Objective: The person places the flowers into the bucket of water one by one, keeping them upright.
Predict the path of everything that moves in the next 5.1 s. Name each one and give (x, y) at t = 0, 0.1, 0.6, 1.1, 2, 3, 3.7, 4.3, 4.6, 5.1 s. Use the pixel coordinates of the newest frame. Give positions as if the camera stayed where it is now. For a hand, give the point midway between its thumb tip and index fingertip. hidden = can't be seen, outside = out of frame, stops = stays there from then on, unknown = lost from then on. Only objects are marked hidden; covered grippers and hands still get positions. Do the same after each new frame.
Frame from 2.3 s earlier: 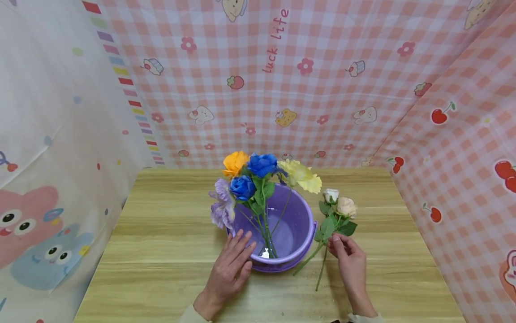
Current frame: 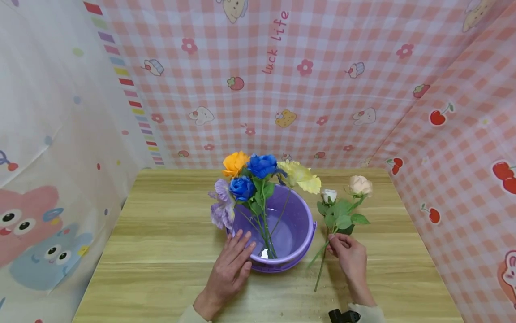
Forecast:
peach rose: (343, 216) (346, 213) (355, 201) (359, 188) (332, 180) (296, 190) (289, 191) (283, 192) (283, 192) (282, 196)
right hand: (326, 232) (328, 229) (337, 220) (339, 212) (311, 211) (288, 221) (285, 220) (280, 219) stops

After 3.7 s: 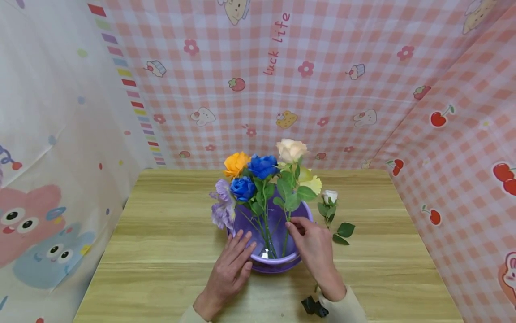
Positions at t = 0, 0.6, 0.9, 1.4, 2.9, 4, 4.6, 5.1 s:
white rose: (329, 223) (329, 223) (329, 223) (329, 223) (329, 223) (328, 224) (341, 211) (347, 201)
right hand: (285, 220) (280, 220) (280, 220) (280, 220) (326, 234) (321, 244) (332, 233) (337, 224)

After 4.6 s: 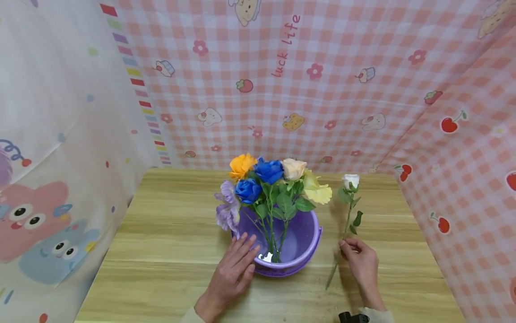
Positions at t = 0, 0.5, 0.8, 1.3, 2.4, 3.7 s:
white rose: (348, 217) (355, 207) (361, 195) (361, 181) (312, 173) (243, 206)
right hand: (337, 238) (342, 229) (346, 223) (344, 215) (306, 211) (272, 227)

